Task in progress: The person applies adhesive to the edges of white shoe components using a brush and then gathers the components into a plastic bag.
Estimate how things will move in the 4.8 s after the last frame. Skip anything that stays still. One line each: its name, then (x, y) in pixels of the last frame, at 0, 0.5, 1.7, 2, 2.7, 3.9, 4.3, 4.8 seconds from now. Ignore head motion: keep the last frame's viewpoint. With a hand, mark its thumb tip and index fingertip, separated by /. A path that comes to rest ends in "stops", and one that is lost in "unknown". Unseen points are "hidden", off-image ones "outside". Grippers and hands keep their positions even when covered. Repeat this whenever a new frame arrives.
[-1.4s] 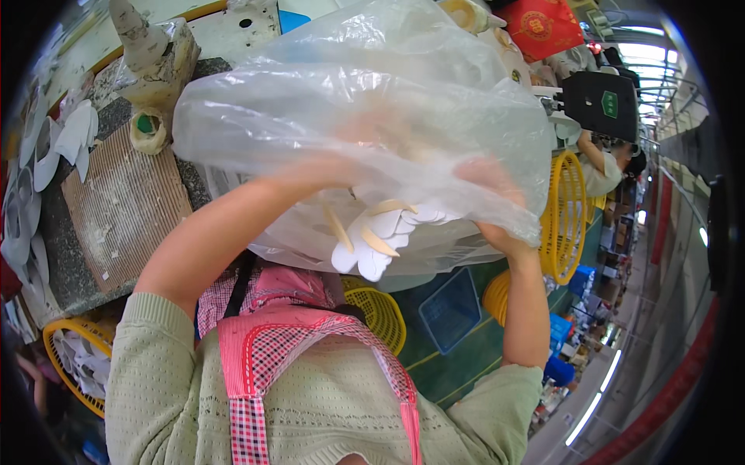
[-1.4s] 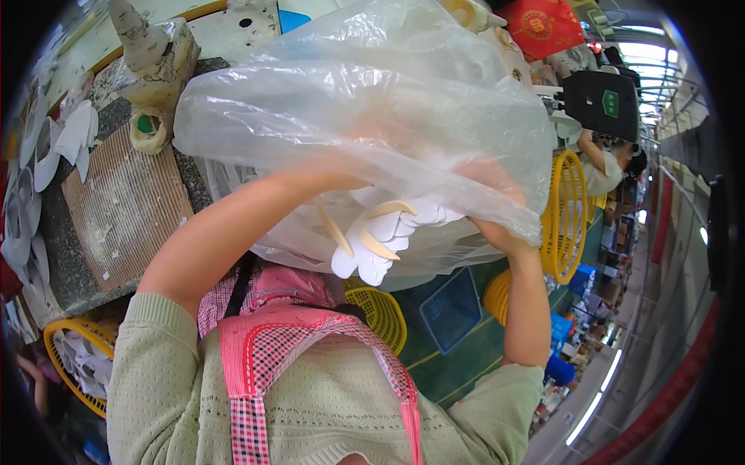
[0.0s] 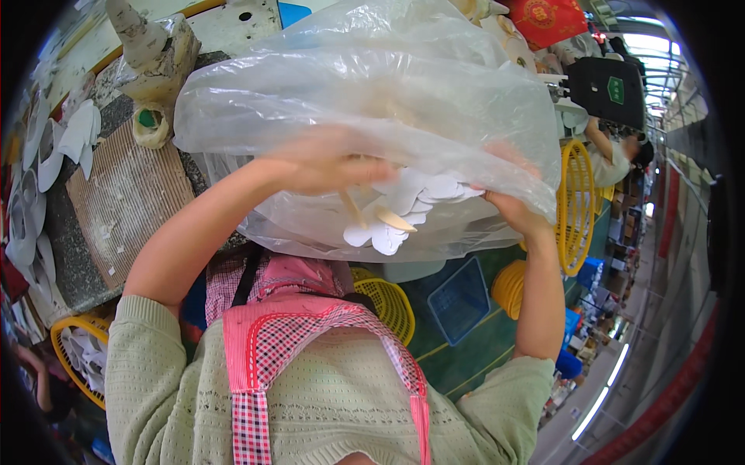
clear plastic bag: (372, 122) (374, 126) (379, 131) (380, 132) (393, 133) (394, 154) (259, 226) (180, 229)
stack of flat white shoe pieces: (410, 203) (407, 206) (422, 215) (422, 219) (452, 240) (509, 344) outside (18, 185)
bunch of tan strips: (375, 207) (363, 188) (393, 190) (395, 181) hidden hidden hidden hidden
left hand: (380, 189)/(378, 175) (379, 189)/(376, 168) (386, 190)/(403, 181) (388, 190)/(408, 169) (362, 177)/(375, 170) (410, 153)/(407, 147) (299, 201)/(309, 170) (82, 250)/(71, 249)
right hand: (473, 190)/(477, 162) (475, 189)/(477, 165) (488, 199)/(489, 172) (489, 202)/(491, 178) (530, 215)/(531, 192) (593, 269)/(584, 275) (566, 88)/(536, 40) (86, 85)/(93, 73)

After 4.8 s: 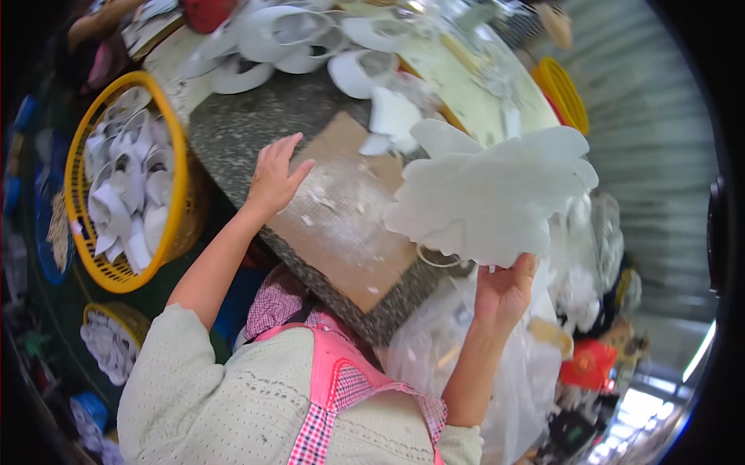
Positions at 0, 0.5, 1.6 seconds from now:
stack of flat white shoe pieces: (489, 195) (270, 115) (287, 122)
corrugated cardboard sheet: (343, 212) (343, 212) (360, 218)
left hand: (306, 169)/(297, 144) (285, 202)/(265, 180) (281, 196)/(282, 195)
right hand: (525, 253)/(527, 248) (314, 127)/(326, 121) (486, 224)/(532, 202)

